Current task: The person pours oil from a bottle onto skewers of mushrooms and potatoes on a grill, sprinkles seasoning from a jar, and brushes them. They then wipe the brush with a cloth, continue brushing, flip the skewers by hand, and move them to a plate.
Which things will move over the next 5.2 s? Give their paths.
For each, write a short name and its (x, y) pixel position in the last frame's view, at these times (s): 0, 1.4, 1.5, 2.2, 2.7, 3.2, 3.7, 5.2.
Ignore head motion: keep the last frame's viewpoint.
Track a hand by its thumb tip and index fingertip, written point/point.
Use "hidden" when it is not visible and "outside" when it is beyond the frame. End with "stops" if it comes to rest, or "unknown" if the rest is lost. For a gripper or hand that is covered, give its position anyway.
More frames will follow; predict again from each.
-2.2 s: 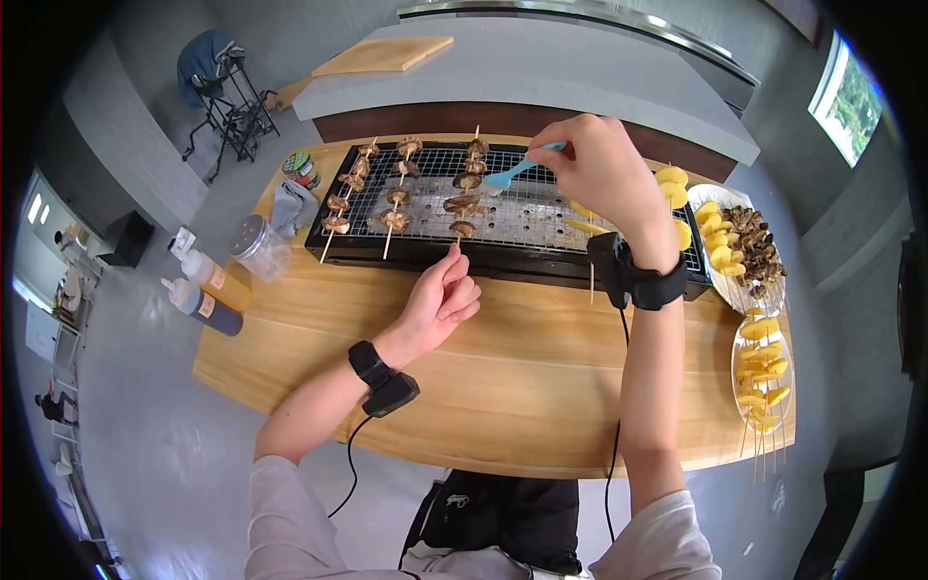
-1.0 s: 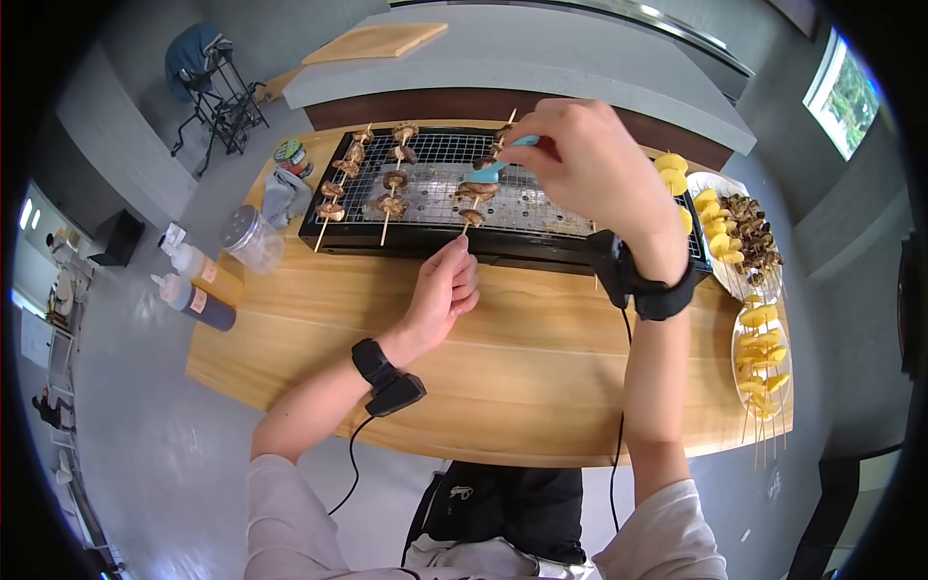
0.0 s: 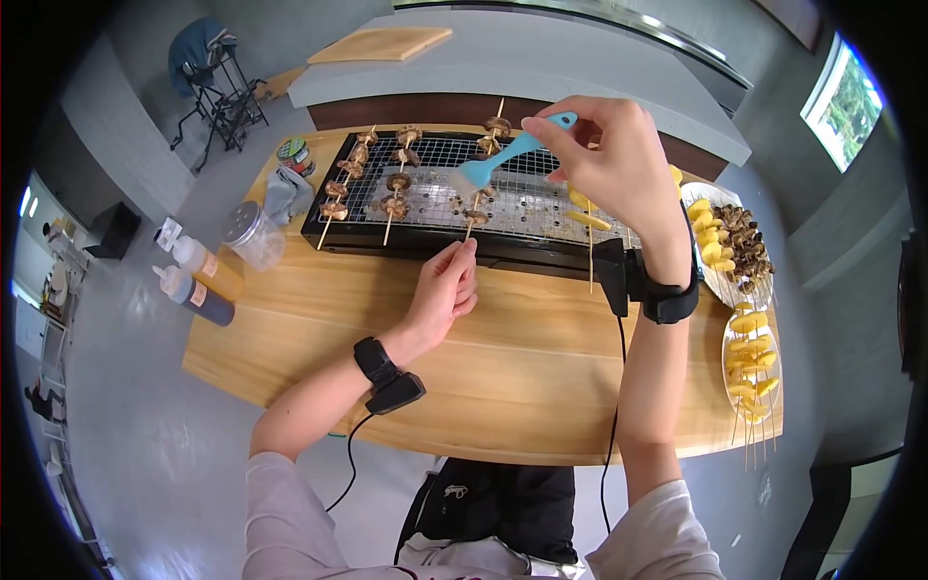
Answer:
blue silicone basting brush: (508, 152) (646, 143) (677, 144) (659, 156) (611, 153) (620, 175) (599, 163) (602, 168)
mushroom skewer: (484, 173) (471, 182) stops
potato slice skewer: (586, 203) (586, 203) (586, 203) (604, 198) (572, 201) (548, 193) stops
left hand: (469, 243)/(459, 276) (462, 235)/(460, 268) (458, 234)/(461, 270) (585, 257)/(595, 273) (548, 271)/(560, 286) (537, 264)/(546, 284) stops
right hand: (538, 127)/(543, 122) (684, 138)/(683, 140) (703, 142)/(702, 140) (689, 138)/(684, 142) (647, 139)/(644, 140) (650, 154)/(649, 155) (636, 144)/(633, 144) (643, 148)/(639, 150)

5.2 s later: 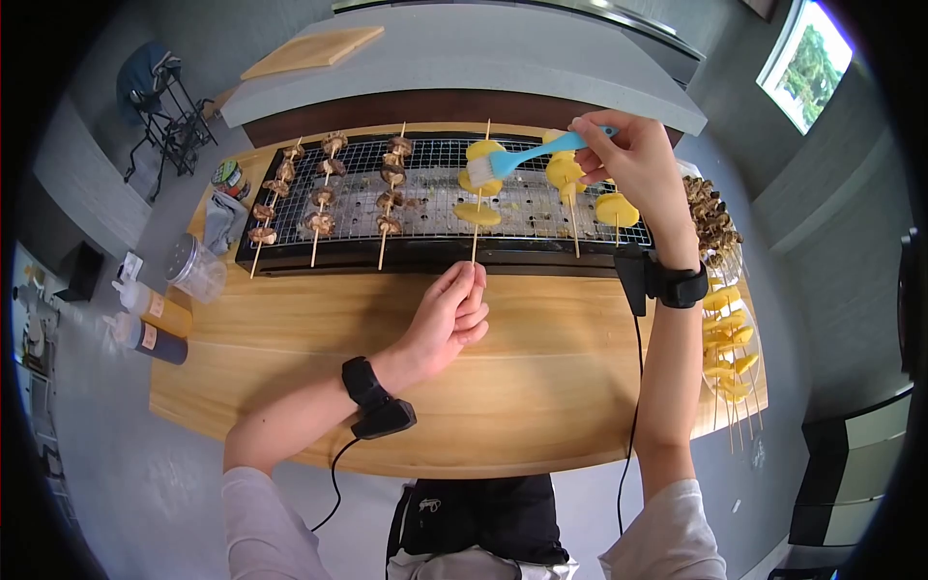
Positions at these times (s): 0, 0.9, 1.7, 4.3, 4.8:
blue silicone basting brush: (535, 152) (514, 171) (533, 178) (536, 149) (531, 132)
right hand: (579, 124)/(577, 128) (549, 146)/(549, 143) (567, 153)/(567, 161) (578, 143)/(572, 134) (577, 136)/(571, 123)

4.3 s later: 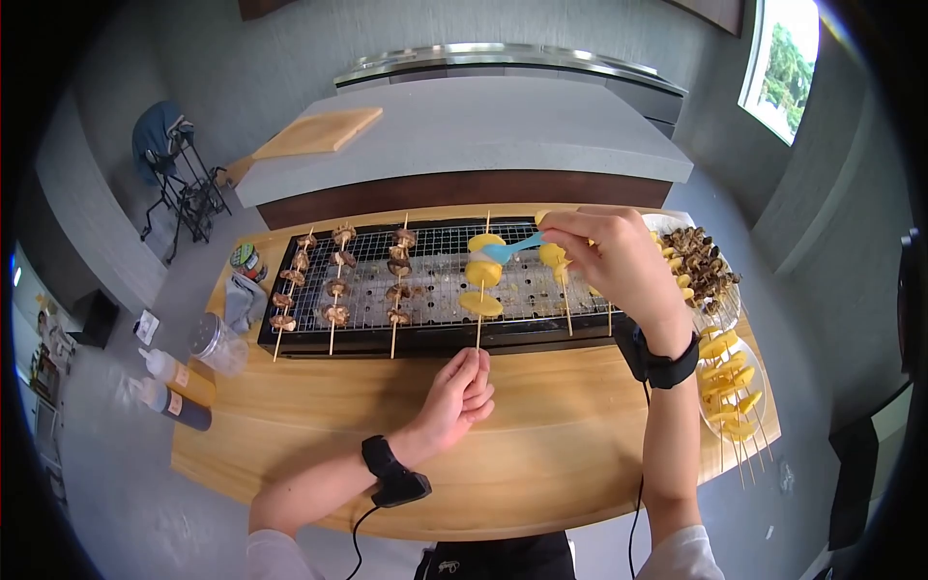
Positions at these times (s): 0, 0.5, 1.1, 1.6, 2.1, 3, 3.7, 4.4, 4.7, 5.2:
blue silicone basting brush: (521, 245) (515, 230) (519, 243) (512, 227) (513, 234) (509, 242) (503, 243) (525, 247) (519, 241) (510, 250)
right hand: (557, 236)/(552, 227) (556, 229)/(550, 217) (555, 236)/(546, 224) (556, 221)/(548, 209) (557, 230)/(548, 216) (551, 237)/(533, 224) (550, 252)/(523, 230) (564, 236)/(548, 220) (554, 232)/(543, 218) (550, 234)/(540, 222)

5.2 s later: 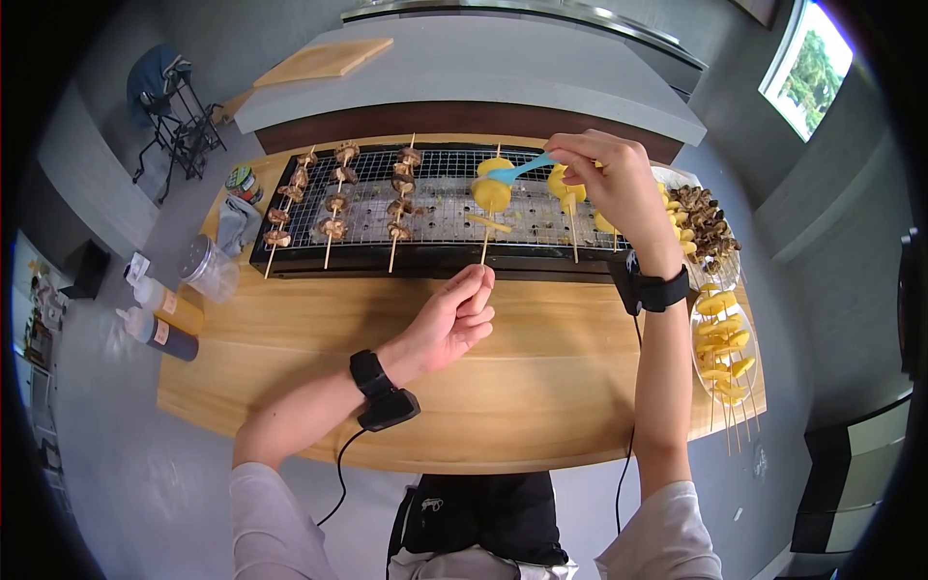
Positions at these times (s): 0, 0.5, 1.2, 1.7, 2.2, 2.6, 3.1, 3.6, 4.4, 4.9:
blue silicone basting brush: (523, 168) (521, 162) (539, 143) (533, 144) (534, 143) (534, 154) (531, 137) (517, 144) (530, 146) (538, 153)
right hand: (566, 157)/(556, 144) (560, 165)/(542, 144) (578, 141)/(570, 125) (579, 142)/(569, 126) (579, 145)/(564, 129) (574, 144)/(566, 133) (579, 135)/(568, 122) (565, 150)/(549, 130) (573, 143)/(562, 132) (582, 146)/(572, 135)

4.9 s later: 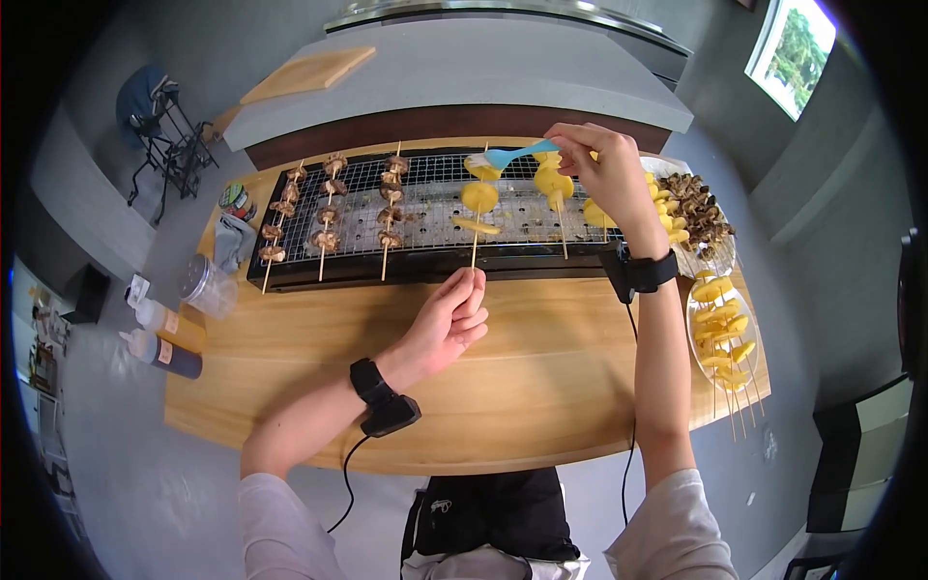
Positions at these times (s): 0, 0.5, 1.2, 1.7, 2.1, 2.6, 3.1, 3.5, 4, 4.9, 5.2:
blue silicone basting brush: (521, 152) (528, 157) (541, 147) (609, 128) (596, 133) (600, 156) (580, 134) (566, 146) (575, 168) (579, 163) (533, 146)
potato slice skewer: (552, 184) (552, 184) (552, 184) (552, 184) (554, 181) (540, 184) (521, 189) (526, 187) (529, 187) (521, 188) (531, 189)
left hand: (471, 274)/(481, 286) (468, 272)/(479, 288) (468, 273)/(480, 285) (509, 294)/(531, 325) (566, 234)/(580, 246) (551, 254)/(561, 259) (536, 275)/(554, 268) (529, 271)/(548, 268) (528, 270)/(544, 272) stops
right hand: (563, 142)/(552, 132) (568, 150)/(554, 135) (586, 135)/(573, 125) (636, 124)/(634, 119) (627, 125)/(622, 127) (628, 137)/(625, 146) (610, 128)/(604, 117) (608, 133)/(597, 121) (609, 139)/(607, 140) (612, 138)/(608, 138) (582, 125)/(574, 127)

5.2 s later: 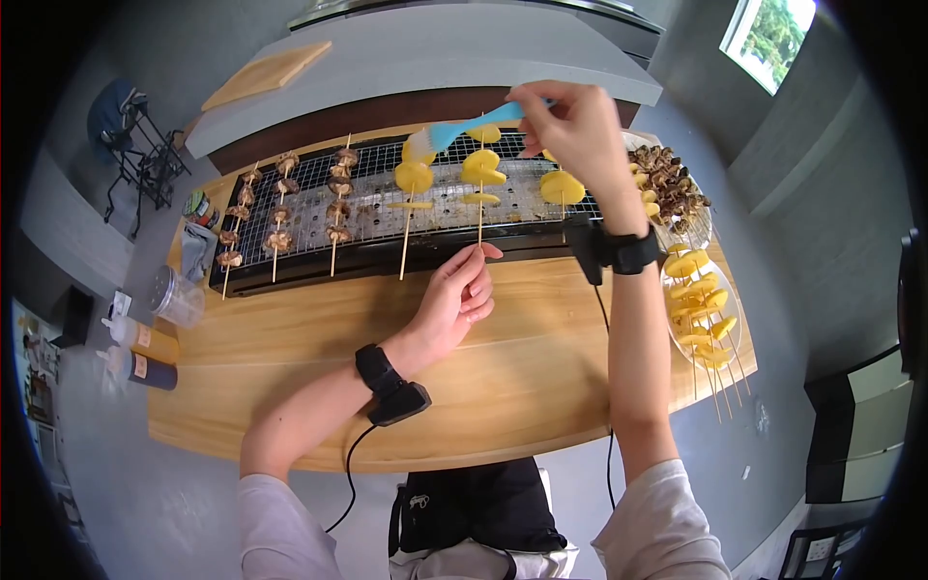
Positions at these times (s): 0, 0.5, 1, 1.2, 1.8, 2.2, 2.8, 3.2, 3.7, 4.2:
blue silicone basting brush: (473, 123) (476, 158) (474, 146) (483, 141) (547, 139) (510, 120) (561, 125) (603, 105) (581, 109) (567, 112)
right hand: (523, 96)/(517, 99) (506, 128)/(505, 134) (508, 117)/(505, 124) (517, 110)/(514, 115) (576, 113)/(576, 110) (558, 92)/(553, 93) (593, 102)/(590, 100) (641, 92)/(635, 97) (612, 91)/(613, 95) (600, 89)/(606, 94)

